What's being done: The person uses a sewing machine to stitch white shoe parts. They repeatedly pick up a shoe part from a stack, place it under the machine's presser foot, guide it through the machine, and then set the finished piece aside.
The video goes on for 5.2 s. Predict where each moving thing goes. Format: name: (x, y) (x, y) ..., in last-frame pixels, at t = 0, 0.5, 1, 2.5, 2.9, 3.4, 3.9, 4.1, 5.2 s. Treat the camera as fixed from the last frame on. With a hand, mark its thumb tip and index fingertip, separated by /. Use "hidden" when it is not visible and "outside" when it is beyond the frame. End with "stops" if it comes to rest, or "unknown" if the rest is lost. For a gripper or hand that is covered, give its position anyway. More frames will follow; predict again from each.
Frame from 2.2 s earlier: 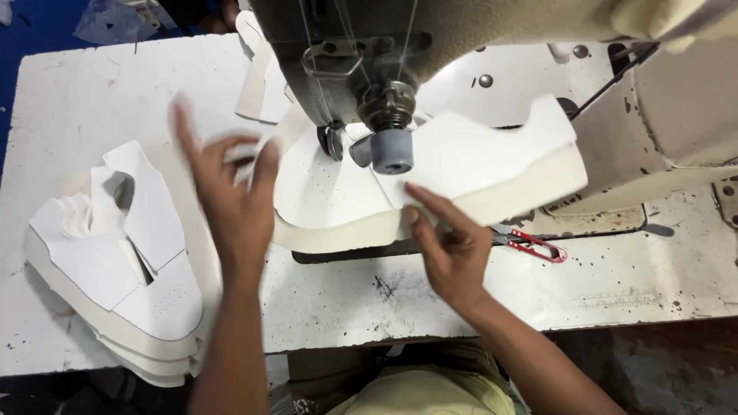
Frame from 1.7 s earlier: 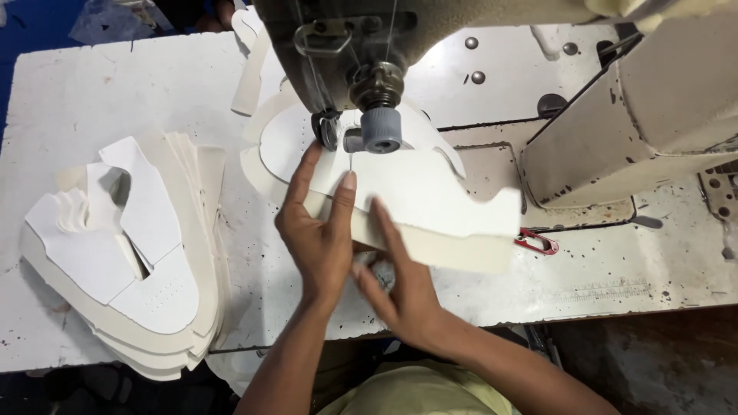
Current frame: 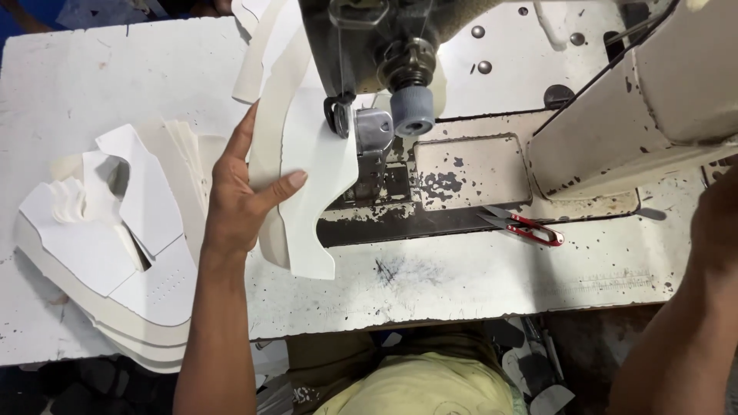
white shoe upper with cream border: (306, 133) (285, 105) (290, 138) (290, 138) (290, 138) (290, 138) (290, 138) (290, 138) hidden
white shoe upper with cream border: (121, 244) (121, 244) (132, 247) (39, 353) (252, 360) (377, 206) (371, 190) (357, 188) (365, 186)
red thread snips: (522, 226) (522, 226) (522, 226) (522, 226) (522, 226) (522, 226) (522, 226) (522, 226) (400, 110)
left hand: (306, 178)/(267, 102) (304, 140)/(266, 59) (142, 220)/(59, 233) (42, 354)/outside outside (330, 209)/(295, 167) (327, 196)/(294, 157) (328, 183)/(296, 145) (311, 2)/outside

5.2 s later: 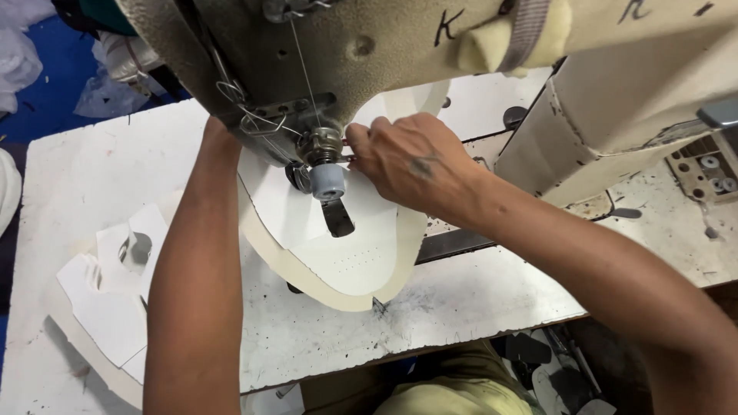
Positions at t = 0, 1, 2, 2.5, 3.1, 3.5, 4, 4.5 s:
white shoe upper with cream border: (334, 219) (341, 240) (338, 213) (338, 217) (369, 221) (350, 211) (342, 229) (311, 218)
red thread snips: (349, 151) hidden (483, 244) stops
left hand: (281, 68)/(268, 45) (331, 260)/(305, 224) (316, 221)/(296, 190) (307, 206)/(299, 178) (279, 228)/(199, 215) (325, 215)/(297, 190) (303, 194)/(298, 164) (298, 260)/(256, 199)
right hand: (375, 157)/(374, 134) (391, 207)/(383, 188) (378, 182)/(372, 150) (381, 181)/(377, 173) (356, 270)/(356, 225) (347, 298)/(341, 235) (386, 188)/(393, 141) (415, 192)/(409, 167)

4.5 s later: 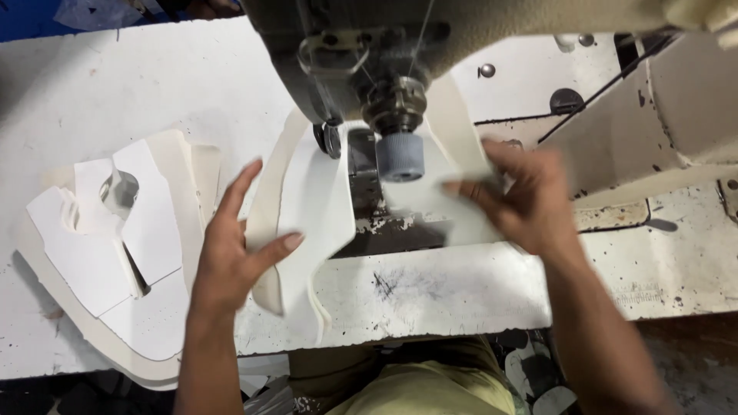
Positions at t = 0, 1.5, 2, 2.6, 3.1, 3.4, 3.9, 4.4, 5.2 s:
white shoe upper with cream border: (329, 190) (314, 153) (314, 153) (314, 153) (314, 153) (314, 153) (314, 153) hidden hidden
white shoe upper with cream border: (121, 263) (121, 263) (141, 260) (67, 393) (321, 388) (387, 212) (385, 203) (375, 208) (369, 198)
red thread snips: (521, 249) (521, 249) (521, 249) (521, 249) (521, 249) (521, 249) (521, 249) (512, 236) (438, 135)
left hand: (307, 236)/(266, 157) (130, 249)/(52, 265) (155, 276)/(66, 298) (66, 383)/outside unknown
right hand: (456, 179)/(453, 148) (572, 274)/(580, 258) (399, 328)/(390, 313) (307, 355)/(293, 321) (407, 401)/(406, 378) (450, 216)/(472, 181) (445, 191)/(464, 156) (492, 222)/(510, 200) (433, 149)/(442, 130)

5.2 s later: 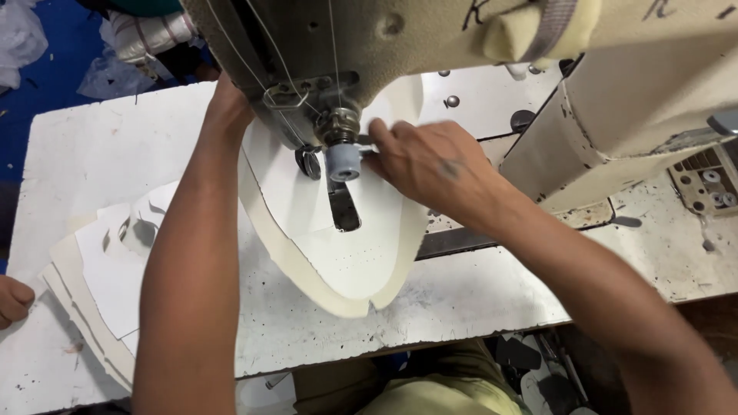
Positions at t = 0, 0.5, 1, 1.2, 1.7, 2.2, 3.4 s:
white shoe upper with cream border: (334, 207) (334, 207) (349, 216) (349, 217) (347, 200) (346, 190) (366, 201)
red thread snips: (367, 142) (385, 132) (469, 207) (495, 230) stops
left hand: (277, 53)/(282, 52) (227, 48)/(182, 24) (333, 270)/(285, 229) (334, 246)/(311, 213) (326, 231)/(305, 200) (317, 192)/(304, 167) (348, 212)/(304, 183)
right hand: (378, 158)/(385, 141) (395, 142)/(409, 152) (427, 199)/(426, 165) (402, 205)/(396, 186) (391, 191)/(384, 169) (388, 163)/(380, 140) (359, 257)/(360, 207)

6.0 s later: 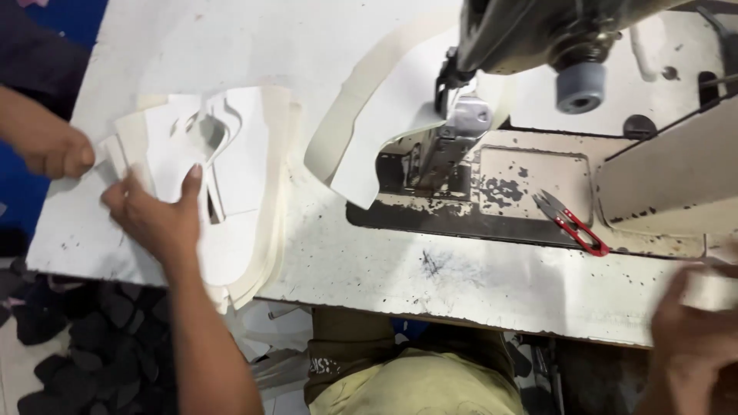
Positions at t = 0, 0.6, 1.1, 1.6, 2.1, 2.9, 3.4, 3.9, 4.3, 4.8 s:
white shoe upper with cream border: (381, 104) (381, 104) (381, 104) (381, 104) (381, 104) (381, 104) (356, 62) (334, 24) outside outside
white shoe upper with cream border: (208, 190) (209, 195) (176, 195) (308, 331) (445, 175) (441, 174) (436, 169) stops
red thread snips: (571, 224) (571, 224) (571, 224) (571, 224) (571, 224) (571, 224) (575, 216) (583, 197) (586, 175) (591, 139)
left hand: (203, 174)/(149, 171) (202, 207)/(122, 209) (179, 211)/(111, 195) (290, 363)/(270, 308) (408, 182)/(386, 127) (408, 167)/(388, 116) (395, 158)/(336, 98) (430, 20)/outside outside outside

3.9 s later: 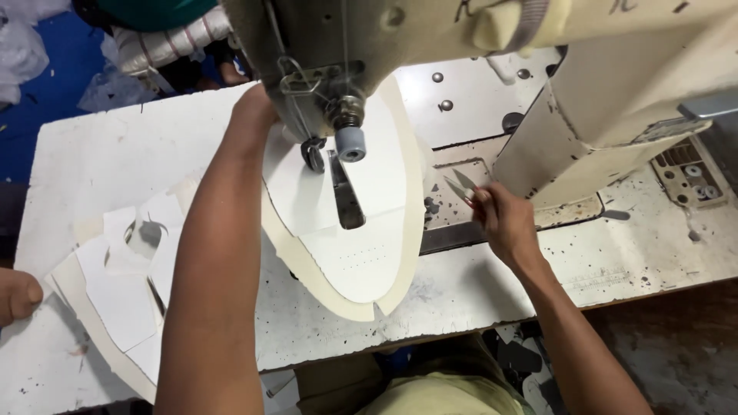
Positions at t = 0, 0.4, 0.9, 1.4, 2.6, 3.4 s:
white shoe upper with cream border: (224, 114) (206, 93) (216, 60) hidden hidden hidden
white shoe upper with cream border: (344, 205) (344, 205) (344, 205) (338, 218) (337, 192) (372, 192)
red thread snips: (473, 194) (461, 176) (444, 150) hidden (469, 226) (469, 226)
left hand: (306, 87)/(295, 58) (269, 36)/(274, 32) (188, 60)/(122, 40) (329, 263)/(299, 224) (311, 199)/(295, 171) (272, 171)/(201, 147)
right hand: (476, 190)/(477, 199) (362, 145)/(378, 132) (435, 168)/(449, 162) (402, 208)/(393, 177) (370, 160)/(367, 131) (367, 232)/(360, 205)

